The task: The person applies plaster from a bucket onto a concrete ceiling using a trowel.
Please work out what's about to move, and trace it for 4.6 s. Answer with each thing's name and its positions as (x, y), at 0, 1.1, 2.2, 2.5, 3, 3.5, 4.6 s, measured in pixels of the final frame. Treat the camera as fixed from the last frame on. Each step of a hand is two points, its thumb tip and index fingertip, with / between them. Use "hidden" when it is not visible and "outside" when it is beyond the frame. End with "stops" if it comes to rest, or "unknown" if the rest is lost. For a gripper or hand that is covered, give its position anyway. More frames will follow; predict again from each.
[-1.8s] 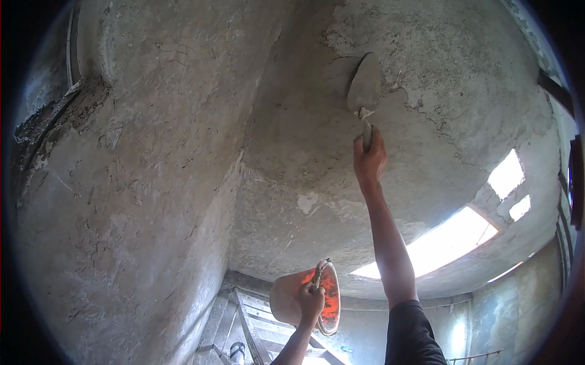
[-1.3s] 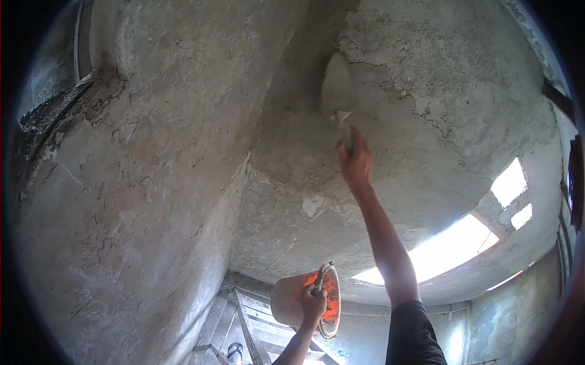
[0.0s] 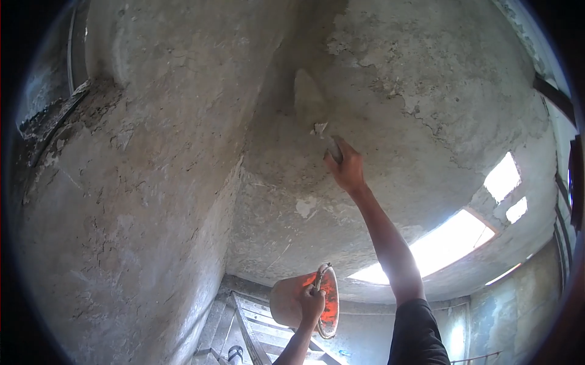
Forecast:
pointed metal trowel: (314, 111) (380, 114) (380, 119) (339, 139) (393, 117) (344, 117) (362, 141)
right hand: (327, 153)/(333, 136) (372, 149)/(384, 140) (371, 156)/(378, 151) (345, 174)/(352, 164) (386, 148)/(393, 144) (343, 154)/(351, 145) (360, 177)/(369, 168)

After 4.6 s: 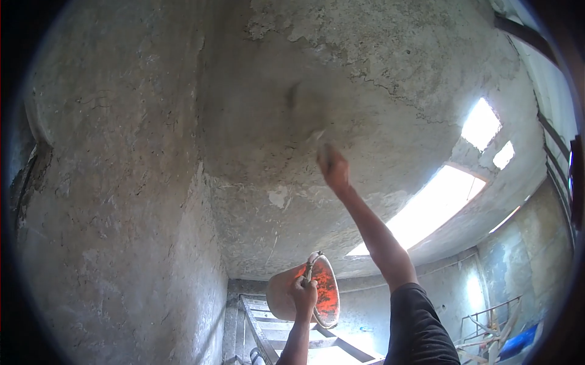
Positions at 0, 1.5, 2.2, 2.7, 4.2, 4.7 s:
pointed metal trowel: (313, 119) (305, 110) (344, 98) (320, 138) (346, 98) (294, 137)
right hand: (319, 156)/(327, 144) (312, 150)/(320, 139) (341, 135)/(347, 127) (326, 175)/(330, 164) (341, 135)/(349, 126) (307, 171)/(313, 159)

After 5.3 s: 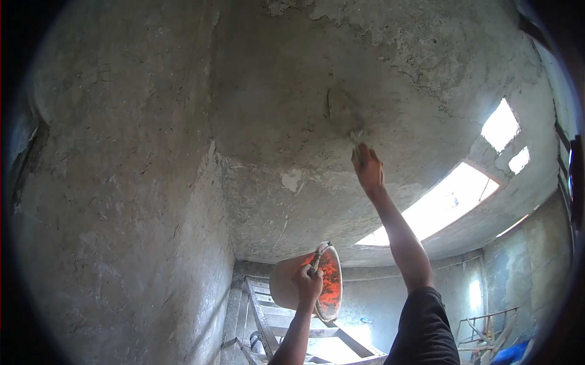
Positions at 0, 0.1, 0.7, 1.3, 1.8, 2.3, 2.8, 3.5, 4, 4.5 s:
orange plaster bucket: (306, 282) (305, 281) (301, 280) (301, 281) (301, 280) (302, 280) (299, 279) (359, 298) (375, 323) (382, 330)
pointed metal trowel: (348, 122) (347, 138) (339, 138) (343, 139) (348, 135) (299, 117) (370, 243) (362, 315) stops
left hand: (319, 271)/(313, 277) (320, 272)/(315, 277) (317, 269)/(311, 276) (317, 271)/(311, 277) (317, 270)/(312, 275) (317, 270)/(311, 276) (314, 272)/(308, 270) (326, 322)/(321, 313) (345, 354)/(341, 340) (354, 359)/(349, 350)
right hand: (353, 155)/(360, 145) (353, 171)/(359, 161) (343, 171)/(350, 161) (345, 171)/(351, 164) (348, 167)/(355, 159) (305, 152)/(312, 138) (372, 270)/(377, 263) (374, 340)/(382, 329) (373, 336)/(379, 317) (365, 345)/(370, 331)

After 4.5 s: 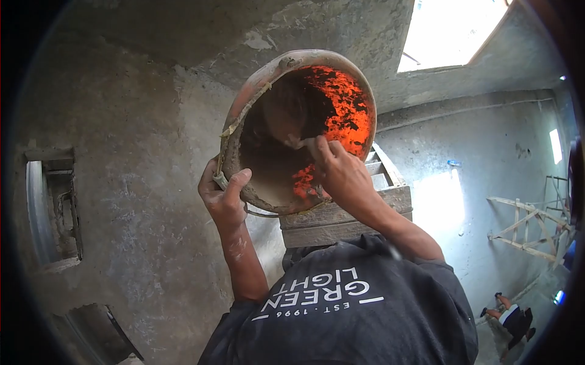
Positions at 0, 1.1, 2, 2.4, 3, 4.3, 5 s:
orange plaster bucket: (298, 133) (296, 143) (290, 138) (292, 135) (295, 126) (308, 135) (301, 154)
pointed metal trowel: (291, 123) (324, 151) (308, 133) (320, 124) (305, 131) (327, 154) (309, 138)
left hand: (243, 170)/(237, 159) (241, 172)/(237, 155) (240, 172)/(235, 153) (246, 172)/(240, 155) (250, 168)/(242, 153) (240, 151)/(228, 149) (250, 153)/(258, 131)
right hand: (322, 164)/(320, 142) (377, 158)/(353, 146) (350, 170)/(346, 148) (355, 157)/(357, 135) (340, 173)/(337, 149) (347, 164)/(342, 171) (328, 154)/(335, 159)

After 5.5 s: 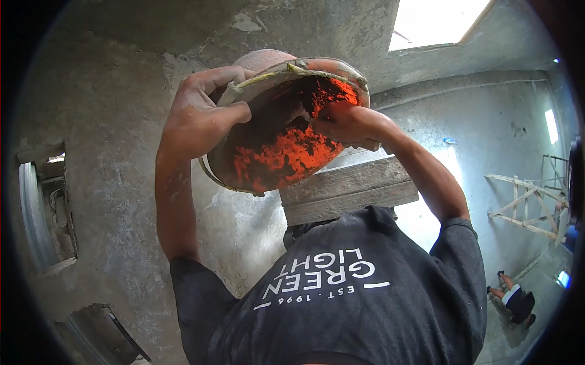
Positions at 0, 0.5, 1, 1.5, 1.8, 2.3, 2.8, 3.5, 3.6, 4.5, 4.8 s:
orange plaster bucket: (285, 121) (281, 120) (269, 89) (279, 82) (294, 80) (293, 81) (298, 84) stops
pointed metal trowel: (294, 109) (288, 103) (311, 95) (327, 9) outside outside outside outside outside outside outside
left hand: (241, 113)/(253, 85) (231, 100)/(238, 79) (215, 80)/(212, 66) (263, 77)/(265, 86) (282, 74)/(285, 84) (297, 67)/(297, 82) (301, 69)/(301, 81) (303, 67)/(303, 80) stops
right hand: (316, 125)/(326, 130) (313, 119)/(316, 121) (359, 132)/(359, 111) (346, 51)/(347, 40) outside outside outside outside outside outside outside

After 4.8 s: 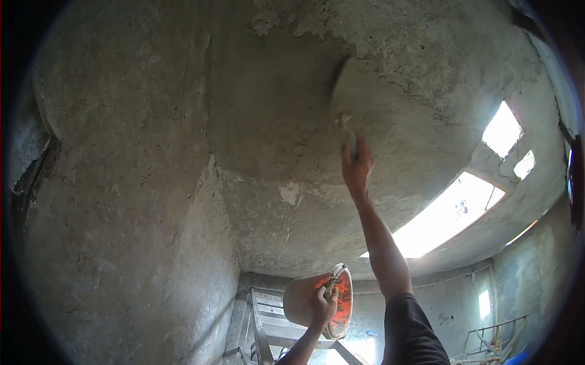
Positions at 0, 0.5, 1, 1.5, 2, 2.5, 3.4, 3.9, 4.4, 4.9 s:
pointed metal trowel: (346, 102) (296, 121) (307, 105) (322, 105) (333, 137) (267, 126) (327, 96) (311, 136) (267, 127) (323, 98)
right hand: (340, 148)/(349, 134) (315, 160)/(320, 144) (315, 147)/(324, 131) (327, 150)/(337, 134) (335, 175)/(344, 162) (282, 161)/(287, 145) (323, 137)/(335, 125) (313, 177)/(322, 165) (281, 157)/(287, 147) (318, 134)/(327, 127)

